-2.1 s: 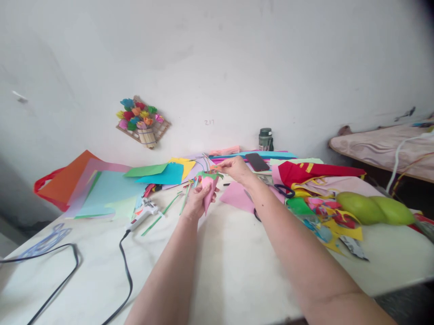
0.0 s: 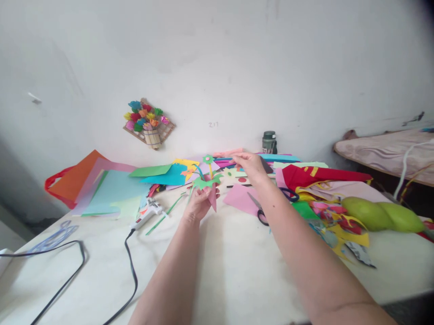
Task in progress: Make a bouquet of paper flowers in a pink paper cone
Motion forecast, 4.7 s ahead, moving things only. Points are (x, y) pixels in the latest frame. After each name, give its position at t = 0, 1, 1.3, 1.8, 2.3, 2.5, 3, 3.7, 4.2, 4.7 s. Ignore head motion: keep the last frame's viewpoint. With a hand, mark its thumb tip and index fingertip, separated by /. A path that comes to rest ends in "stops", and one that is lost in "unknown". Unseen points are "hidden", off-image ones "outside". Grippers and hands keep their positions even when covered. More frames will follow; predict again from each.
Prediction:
right hand: (232, 156)/(228, 157) (219, 170)/(213, 169) (217, 169)/(213, 171) (217, 170)/(216, 173) (219, 172)/(217, 174) (219, 173)/(216, 175) (219, 170)/(215, 174) (222, 177)/(214, 175) (226, 173)/(216, 170) (223, 173)/(220, 172)

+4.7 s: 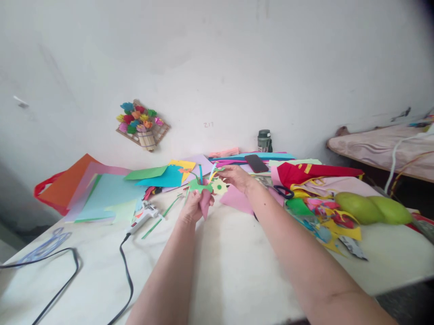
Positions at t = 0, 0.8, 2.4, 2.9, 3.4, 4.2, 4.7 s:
pink paper cone with paper flowers: (203, 195) (203, 194) (209, 189) hidden hidden (203, 196) (199, 196)
left hand: (200, 193)/(209, 196) (204, 192)/(210, 193) (214, 194)/(208, 186) unknown
right hand: (217, 174)/(215, 173) (215, 176)/(211, 177) (205, 173)/(207, 174) (208, 176)/(204, 176) (218, 176)/(221, 177) (229, 156)/(225, 158) (215, 171)/(206, 158)

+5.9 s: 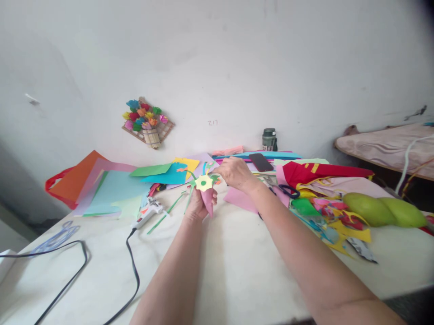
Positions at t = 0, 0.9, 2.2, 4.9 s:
pink paper cone with paper flowers: (206, 192) (206, 192) (197, 182) hidden
left hand: (196, 184)/(213, 186) (196, 186)/(211, 187) (214, 183)/(208, 186) unknown
right hand: (220, 171)/(216, 175) (219, 170)/(213, 171) (210, 204)/(208, 200) (218, 165)/(222, 164)

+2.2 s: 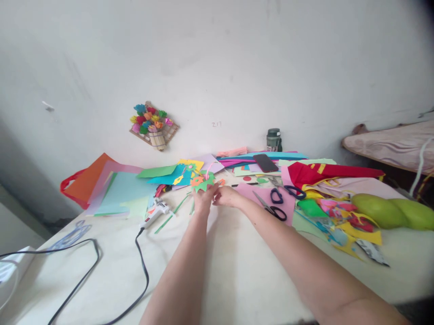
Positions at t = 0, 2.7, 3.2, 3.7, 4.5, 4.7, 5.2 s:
pink paper cone with paper flowers: (202, 182) hidden hidden (203, 182) (219, 176) (227, 172) (232, 169)
thin pale pink straw: hidden (230, 177) (225, 169) (219, 183) (208, 183) (204, 183) hidden
right hand: (215, 205)/(213, 201) (223, 166)/(227, 165) (232, 167)/(233, 168) (224, 190)/(221, 185) (220, 189)/(219, 189) (226, 185)/(227, 185) (231, 181)/(231, 183)

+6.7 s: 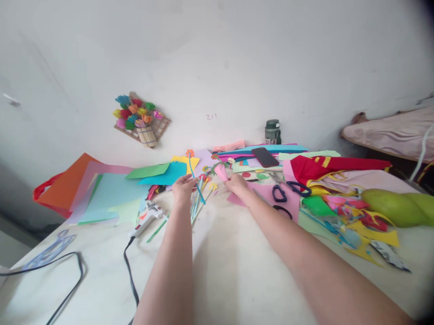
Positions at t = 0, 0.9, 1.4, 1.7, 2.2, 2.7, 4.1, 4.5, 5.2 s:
orange paper flower with blue stem: (195, 179) (197, 181) (208, 181) (211, 181) (205, 179) (207, 183) (208, 178) (203, 177) (227, 180)
black-handled scissors: (277, 209) (277, 209) (277, 209) (275, 216) (266, 191) (253, 205) (244, 207) (259, 194) (262, 201)
left hand: (199, 178)/(193, 175) (200, 183)/(195, 182) (213, 182)/(207, 183) (217, 181)/(211, 181) (214, 177)/(208, 184) (213, 181)/(209, 185) (217, 181)/(212, 185) (214, 178)/(208, 184) (234, 187)/(227, 191)

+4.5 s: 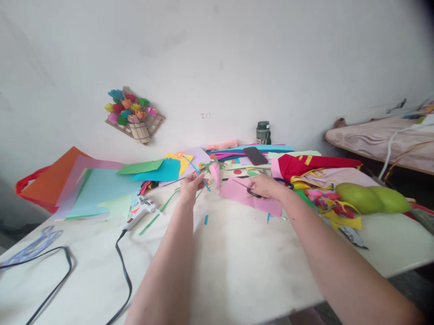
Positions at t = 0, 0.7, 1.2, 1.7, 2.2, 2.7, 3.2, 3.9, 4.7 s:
orange paper flower with blue stem: (196, 172) (218, 175) (221, 174) (222, 170) (230, 165) (234, 164) (240, 154) (240, 143) (232, 146)
left hand: (206, 173)/(200, 179) (225, 181)/(219, 185) (226, 183)/(220, 185) (222, 180)/(219, 183) (213, 174)/(211, 177) (222, 174)/(211, 171) (220, 169)/(213, 163) (222, 176)/(215, 174) (222, 175)/(210, 177)
right hand: (245, 195)/(248, 193) (219, 169)/(226, 176) (217, 163)/(227, 169) (219, 166)/(226, 172) (229, 154)/(234, 162) (233, 154)/(237, 160) (241, 144)/(244, 152) (245, 136)/(247, 142) (235, 142)/(235, 148)

